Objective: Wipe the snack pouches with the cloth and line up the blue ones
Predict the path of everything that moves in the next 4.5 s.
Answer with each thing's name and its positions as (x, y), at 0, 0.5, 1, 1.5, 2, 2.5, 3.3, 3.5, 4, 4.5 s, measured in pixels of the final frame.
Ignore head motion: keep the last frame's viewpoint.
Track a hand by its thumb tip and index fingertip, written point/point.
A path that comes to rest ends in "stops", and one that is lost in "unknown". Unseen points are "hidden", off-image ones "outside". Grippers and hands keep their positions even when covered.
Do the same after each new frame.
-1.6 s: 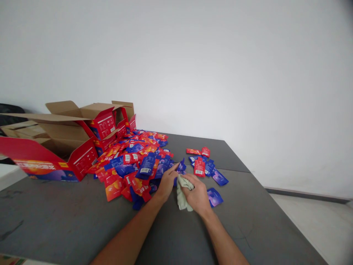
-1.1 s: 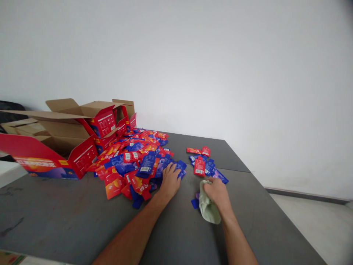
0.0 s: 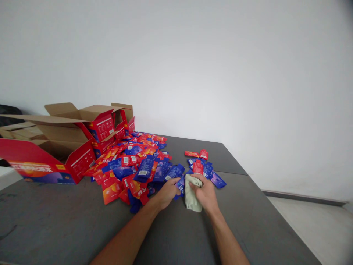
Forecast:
pale green cloth: (192, 194) (194, 183) (184, 190) (181, 188) (187, 187) (186, 196) (208, 191) (209, 189) (190, 188) (193, 183)
blue snack pouch: (181, 185) (186, 182) (183, 173) (175, 183) (179, 183) (180, 168) (176, 171) stops
red snack pouch: (198, 167) (198, 167) (198, 167) (198, 167) (198, 167) (198, 167) (201, 168) (202, 169) (191, 168) (188, 179)
left hand: (182, 194)/(185, 188) (181, 194)/(189, 175) (177, 186)/(182, 169) (176, 172)/(182, 175) (178, 176)/(181, 175) (180, 174)/(178, 163) (199, 174)/(198, 169) (199, 176)/(197, 167) (190, 180)/(192, 169) (187, 187)/(194, 171)
right hand: (192, 184)/(190, 177) (198, 182)/(195, 171) (189, 188)/(183, 178) (185, 190)/(180, 179) (191, 182)/(189, 173) (189, 186)/(185, 177) (211, 180)/(209, 175) (212, 180)/(208, 174) (194, 186)/(188, 176) (198, 185)/(193, 174)

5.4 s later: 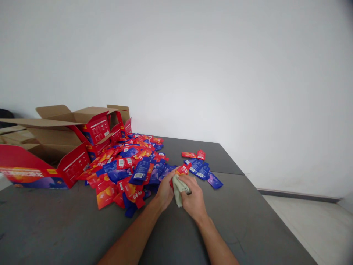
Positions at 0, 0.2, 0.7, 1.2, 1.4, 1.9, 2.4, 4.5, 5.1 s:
pale green cloth: (179, 189) (189, 183) (181, 192) (198, 197) (206, 197) (209, 198) (206, 196) (178, 192) (182, 192)
red snack pouch: (180, 172) (178, 180) (179, 170) (166, 171) (169, 171) stops
blue snack pouch: hidden hidden (196, 166) (196, 166) (196, 166) (200, 166) (192, 180) (178, 172) (178, 180)
blue snack pouch: hidden hidden (204, 171) (204, 171) (204, 171) (206, 170) hidden (212, 195) (212, 195)
left hand: (176, 172)/(181, 173) (177, 174)/(183, 174) (178, 173)/(179, 165) (180, 176)/(181, 168) (196, 171)/(194, 163) (205, 176)/(200, 166) (199, 192)/(199, 188) (175, 170)/(181, 173) (178, 175)/(182, 176)
right hand: (185, 190)/(178, 179) (194, 182)/(192, 172) (185, 189)/(179, 178) (199, 184)/(196, 178) (208, 184)/(204, 179) (212, 184)/(212, 176) (210, 182)/(208, 175) (182, 189)/(177, 181) (186, 189)/(181, 179)

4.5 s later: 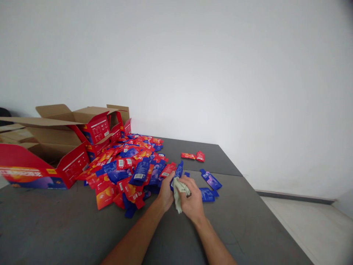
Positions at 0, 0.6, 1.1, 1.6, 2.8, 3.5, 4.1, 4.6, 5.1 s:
pale green cloth: (179, 193) (182, 193) (190, 187) (183, 197) (198, 194) (197, 185) (189, 187) (185, 187) (181, 192)
blue snack pouch: (178, 173) (178, 181) (181, 185) (175, 166) (171, 172) hidden hidden hidden hidden
blue snack pouch: (186, 175) (186, 175) (186, 175) (186, 175) (190, 185) (187, 186) (180, 174) (179, 179) (181, 175)
left hand: (176, 171)/(181, 174) (178, 176)/(182, 177) (182, 178)/(186, 178) (175, 175)/(176, 162) (189, 193)/(189, 186) (185, 193)/(191, 177) (178, 177)/(175, 166) (176, 173)/(179, 174) (177, 172)/(180, 173)
right hand: (183, 189)/(178, 182) (186, 189)/(181, 180) (193, 184)/(191, 175) (185, 189)/(180, 181) (200, 182)/(198, 177) (199, 180)/(197, 172) (192, 184)/(190, 176) (190, 185)/(187, 176) (186, 189)/(181, 180)

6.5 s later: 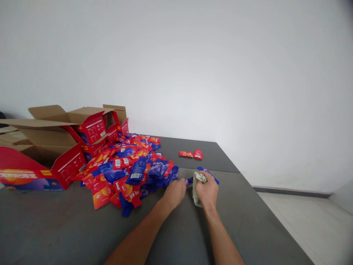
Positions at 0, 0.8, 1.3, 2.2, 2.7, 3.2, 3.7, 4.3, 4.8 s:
pale green cloth: (197, 188) (190, 180) (179, 188) (180, 186) (190, 180) (176, 190) (178, 190) (198, 188) (222, 182)
blue snack pouch: (189, 182) (181, 182) (180, 167) (176, 174) (181, 180) (176, 167) (163, 161) hidden hidden
left hand: (187, 185)/(187, 186) (179, 189)/(186, 175) (176, 181)/(178, 167) (173, 167)/(178, 165) (184, 182)/(188, 173) (174, 168)/(178, 164) (164, 169)/(166, 160) (185, 177)/(189, 170) (215, 187)/(216, 185)
right hand: (201, 178)/(199, 173) (194, 178)/(192, 170) (184, 185)/(179, 177) (184, 186)/(179, 177) (193, 180)/(191, 171) (180, 189)/(173, 180) (181, 186)/(176, 178) (200, 181)/(198, 171) (224, 181)/(221, 176)

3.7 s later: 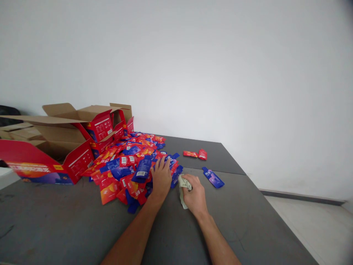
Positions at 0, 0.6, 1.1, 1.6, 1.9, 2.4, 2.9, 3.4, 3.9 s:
pale green cloth: (183, 190) (203, 189) (227, 184) (196, 181) (191, 188) (199, 180) (202, 180) (200, 181) (201, 183)
blue snack pouch: (214, 178) (221, 181) (215, 177) (187, 181) (193, 177) (192, 186) (196, 183) (194, 185) (195, 187)
left hand: (169, 169)/(171, 160) (190, 177)/(194, 170) (220, 188)/(221, 186) (191, 192)/(191, 177) (191, 195)/(191, 174) (190, 198)/(191, 175) (193, 194)/(197, 181) (189, 190)/(190, 176) (188, 194)/(192, 179)
right hand: (187, 186)/(181, 178) (205, 181)/(203, 172) (230, 183)/(227, 178) (203, 184)/(194, 176) (195, 191)/(187, 183) (203, 182)/(198, 178) (206, 181)/(202, 178) (203, 184)/(198, 179) (203, 184)/(199, 180)

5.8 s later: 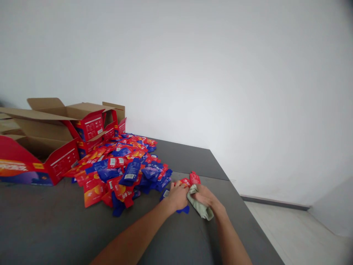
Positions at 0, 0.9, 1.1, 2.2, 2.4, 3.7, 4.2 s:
pale green cloth: (199, 205) (184, 185) (188, 183) (181, 189) (178, 190) (193, 198) (195, 202)
red and orange snack pouch: (184, 183) (178, 191) (180, 190) (175, 193) (174, 190) (178, 182) (175, 181)
left hand: (187, 199)/(191, 192) (176, 195)/(176, 190) (176, 195)/(176, 188) (173, 196)/(176, 181) (172, 196)/(175, 179) (178, 194)/(181, 195) (182, 199)/(185, 189)
right hand: (196, 194)/(195, 193) (185, 186)/(184, 185) (190, 184)/(188, 184) (183, 192)/(179, 191) (179, 193)/(176, 192) (192, 186)/(192, 187) (190, 190)/(190, 192)

